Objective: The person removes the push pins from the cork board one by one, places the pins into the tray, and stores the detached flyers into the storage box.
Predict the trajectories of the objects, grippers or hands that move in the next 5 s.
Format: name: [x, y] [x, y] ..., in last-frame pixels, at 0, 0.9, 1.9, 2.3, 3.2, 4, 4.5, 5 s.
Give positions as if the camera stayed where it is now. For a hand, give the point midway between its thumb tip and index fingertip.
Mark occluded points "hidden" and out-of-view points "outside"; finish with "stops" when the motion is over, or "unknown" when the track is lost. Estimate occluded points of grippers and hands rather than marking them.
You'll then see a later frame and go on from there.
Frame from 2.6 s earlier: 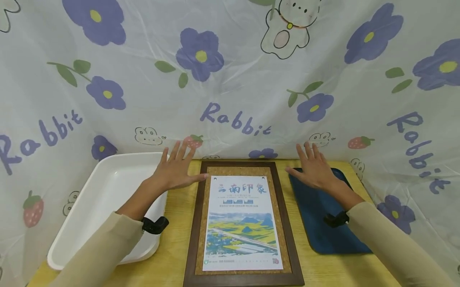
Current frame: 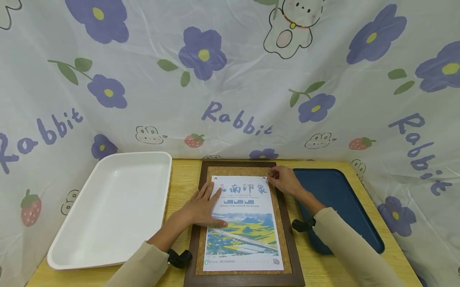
small metal push pin: [264, 179] [264, 179] [264, 178] [264, 178] [264, 178] [265, 179] [268, 177] [273, 176]

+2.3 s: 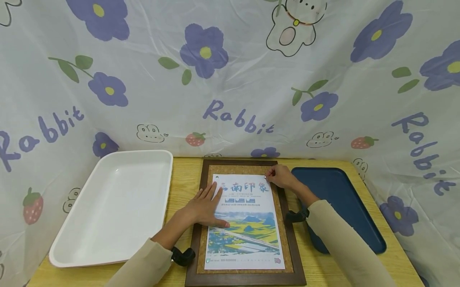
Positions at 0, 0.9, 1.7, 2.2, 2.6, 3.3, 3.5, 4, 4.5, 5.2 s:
small metal push pin: [266, 177] [266, 177] [266, 178] [270, 176] [275, 176] [286, 175] [289, 175] [297, 180] [304, 184] [306, 187]
right hand: [259, 177] [259, 178] [260, 178] [263, 177] [269, 176] [278, 175] [281, 175] [290, 178] [296, 183] [298, 186]

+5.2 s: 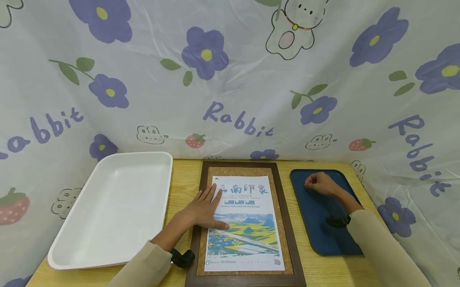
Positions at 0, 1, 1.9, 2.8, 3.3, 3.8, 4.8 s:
right hand: [297, 185] [294, 178] [263, 174] [232, 178] [222, 179] [215, 179] [213, 178]

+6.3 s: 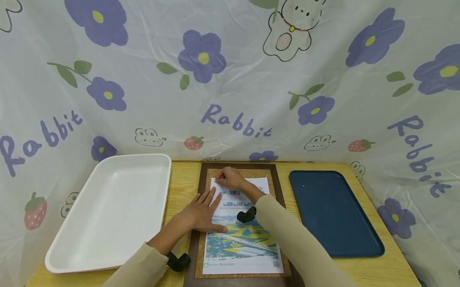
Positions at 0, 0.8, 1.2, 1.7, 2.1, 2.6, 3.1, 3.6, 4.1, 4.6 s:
small metal push pin: [216, 180] [216, 182] [216, 183] [215, 181] [217, 181] [223, 182] [226, 184] [233, 183] [242, 182] [251, 181]
right hand: [211, 180] [211, 183] [210, 184] [210, 181] [212, 179] [218, 180] [221, 182] [228, 181] [236, 181] [246, 179]

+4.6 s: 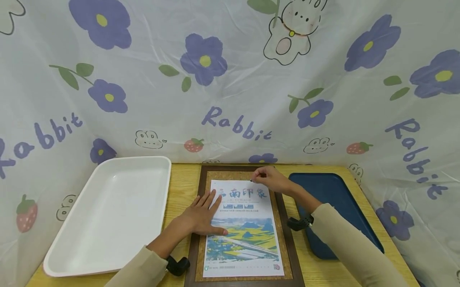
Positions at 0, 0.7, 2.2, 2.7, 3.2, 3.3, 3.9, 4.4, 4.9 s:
small metal push pin: [252, 181] [267, 182] [300, 183] [307, 187] [307, 190] stops
right hand: [246, 179] [261, 181] [293, 181] [299, 186] [300, 190] [300, 190] [300, 191] [301, 188] [298, 187]

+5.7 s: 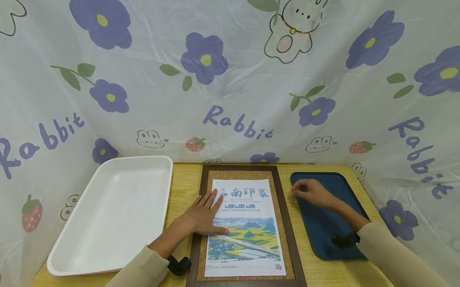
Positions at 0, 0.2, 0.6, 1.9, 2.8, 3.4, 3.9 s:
right hand: [285, 192] [280, 196] [274, 206] [269, 249] [270, 264] stops

